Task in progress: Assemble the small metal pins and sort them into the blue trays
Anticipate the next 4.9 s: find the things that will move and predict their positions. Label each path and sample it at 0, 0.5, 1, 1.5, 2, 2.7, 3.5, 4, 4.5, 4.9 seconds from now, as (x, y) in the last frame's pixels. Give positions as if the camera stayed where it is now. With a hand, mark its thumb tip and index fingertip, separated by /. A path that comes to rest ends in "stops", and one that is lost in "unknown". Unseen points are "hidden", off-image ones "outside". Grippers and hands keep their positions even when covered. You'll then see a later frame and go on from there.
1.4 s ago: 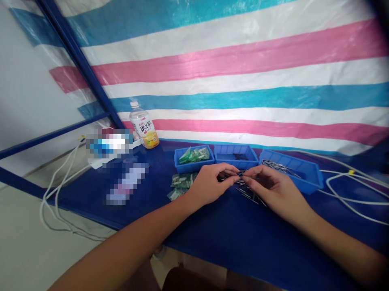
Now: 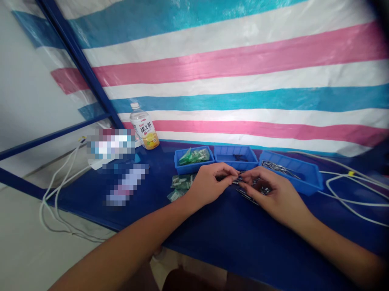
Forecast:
small metal pin: (239, 177) (239, 176) (242, 179) (274, 157) hidden hidden hidden hidden hidden hidden
small metal pin: hidden hidden hidden hidden hidden hidden (223, 171) (233, 169) (244, 173) (244, 174)
left hand: (238, 178)/(238, 177) (241, 181)/(233, 178) (245, 184)/(240, 165) (238, 191)/(242, 183) (230, 184)/(237, 182) (232, 184)/(236, 177) (222, 174)/(232, 169) (232, 172)/(232, 164) (244, 180)/(240, 165) (242, 181)/(249, 168)
right hand: (242, 184)/(242, 179) (245, 180)/(240, 178) (242, 182)/(237, 185) (268, 157)/(261, 164) (257, 163)/(250, 174) (254, 166)/(249, 176) (254, 166)/(250, 176) (250, 169)/(247, 170) (247, 177)/(246, 166) (248, 178)/(247, 177)

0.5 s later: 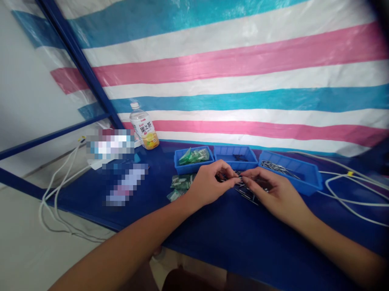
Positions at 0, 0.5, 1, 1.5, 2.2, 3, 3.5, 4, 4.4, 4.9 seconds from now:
small metal pin: (239, 176) (241, 179) (274, 157) hidden hidden hidden hidden hidden hidden hidden
small metal pin: hidden hidden hidden hidden hidden (223, 172) (233, 169) (244, 173) (243, 174) (238, 175)
left hand: (240, 181)/(233, 178) (244, 184)/(239, 165) (238, 191)/(241, 183) (230, 184)/(237, 182) (232, 184)/(236, 177) (222, 174)/(232, 169) (231, 172)/(232, 164) (243, 180)/(240, 165) (242, 181)/(248, 168) (236, 173)/(241, 170)
right hand: (245, 180)/(240, 178) (242, 182)/(237, 185) (267, 157)/(261, 164) (256, 163)/(249, 174) (253, 166)/(249, 176) (254, 167)/(249, 176) (250, 169)/(246, 171) (246, 178)/(245, 166) (248, 178)/(247, 177) (243, 184)/(238, 183)

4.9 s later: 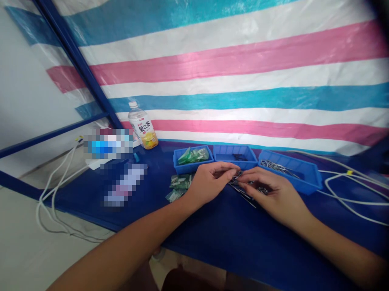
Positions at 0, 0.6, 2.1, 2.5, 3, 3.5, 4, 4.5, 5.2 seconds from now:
small metal pin: (237, 175) (236, 176) (248, 166) (250, 161) hidden hidden hidden hidden hidden
small metal pin: hidden hidden hidden hidden (228, 178) (237, 176) (239, 176) (239, 175) (230, 180)
left hand: (235, 172)/(240, 170) (238, 182)/(236, 164) (237, 175)/(235, 155) (236, 187)/(238, 179) (226, 181)/(232, 180) (235, 176)/(238, 173) (241, 179)/(238, 169) (237, 177)/(245, 173) (238, 184)/(233, 179)
right hand: (242, 184)/(237, 183) (244, 182)/(237, 175) (247, 172)/(244, 175) (250, 160)/(250, 175) (245, 177)/(242, 183) (243, 182)/(238, 182) (244, 181)/(239, 179) (243, 185)/(240, 187) (246, 182)/(239, 180)

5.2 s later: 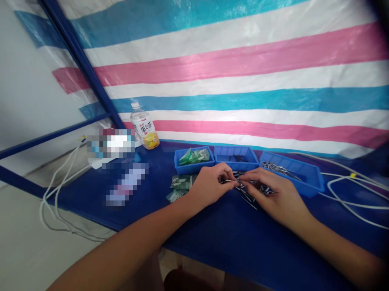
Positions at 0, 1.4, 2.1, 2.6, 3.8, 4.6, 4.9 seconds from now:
small metal pin: (231, 181) (241, 174) (237, 173) (238, 175) (269, 161) hidden hidden
left hand: (239, 185)/(234, 180) (238, 177)/(242, 170) (237, 175)/(225, 169) (240, 181)/(230, 180) (235, 187)/(236, 174) (223, 177)/(231, 174) (224, 173)/(232, 166)
right hand: (247, 183)/(240, 181) (249, 180)/(247, 178) (248, 183)/(243, 180) (247, 182)/(241, 177) (265, 160)/(260, 168) (242, 186)/(238, 185) (242, 185)/(239, 185)

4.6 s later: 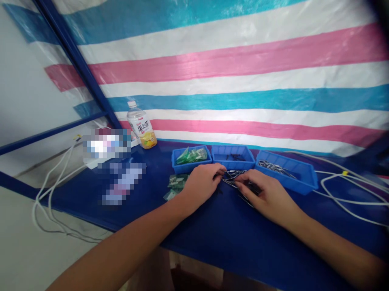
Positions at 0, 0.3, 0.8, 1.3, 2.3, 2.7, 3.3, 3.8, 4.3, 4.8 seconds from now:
small metal pin: hidden (223, 180) (234, 178) (240, 177) (239, 176) (237, 175) (236, 176) (238, 173) (237, 175) (235, 176)
left hand: (220, 176)/(228, 173) (221, 172)/(229, 165) (231, 180)/(241, 169) (239, 179)/(242, 176) (237, 179)/(243, 173) (236, 179)/(237, 175) (233, 180)/(236, 175) (237, 178)/(239, 170) (236, 177)/(243, 173) (235, 174)/(231, 167)
right hand: (239, 185)/(235, 184) (239, 184)/(236, 184) (241, 184)/(235, 182) (241, 183)/(243, 180) (243, 181)/(240, 179) (242, 181)/(239, 179) (241, 182)/(239, 183) (245, 180)/(240, 171) (242, 182)/(238, 181) (243, 183)/(237, 181)

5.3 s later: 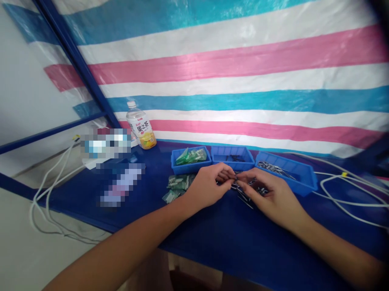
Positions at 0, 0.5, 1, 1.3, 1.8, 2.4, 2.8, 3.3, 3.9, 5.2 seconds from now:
small metal pin: (235, 179) (238, 181) (241, 169) (242, 160) hidden hidden hidden hidden hidden hidden
small metal pin: hidden hidden hidden hidden hidden (231, 180) (236, 174) (238, 177) (239, 178) (238, 174)
left hand: (234, 182)/(236, 178) (237, 184)/(239, 172) (234, 185)/(235, 177) (233, 191)/(237, 185) (229, 188)/(234, 182) (226, 184)/(231, 183) (235, 178)/(234, 173) (237, 179)/(238, 169) stops
right hand: (241, 184)/(236, 179) (241, 185)/(234, 183) (242, 171)/(242, 176) (242, 158)/(241, 167) (241, 176)/(238, 177) (242, 181)/(237, 181) (242, 180)/(237, 176) (241, 183)/(239, 182) (241, 178)/(242, 178) (247, 182)/(242, 175)

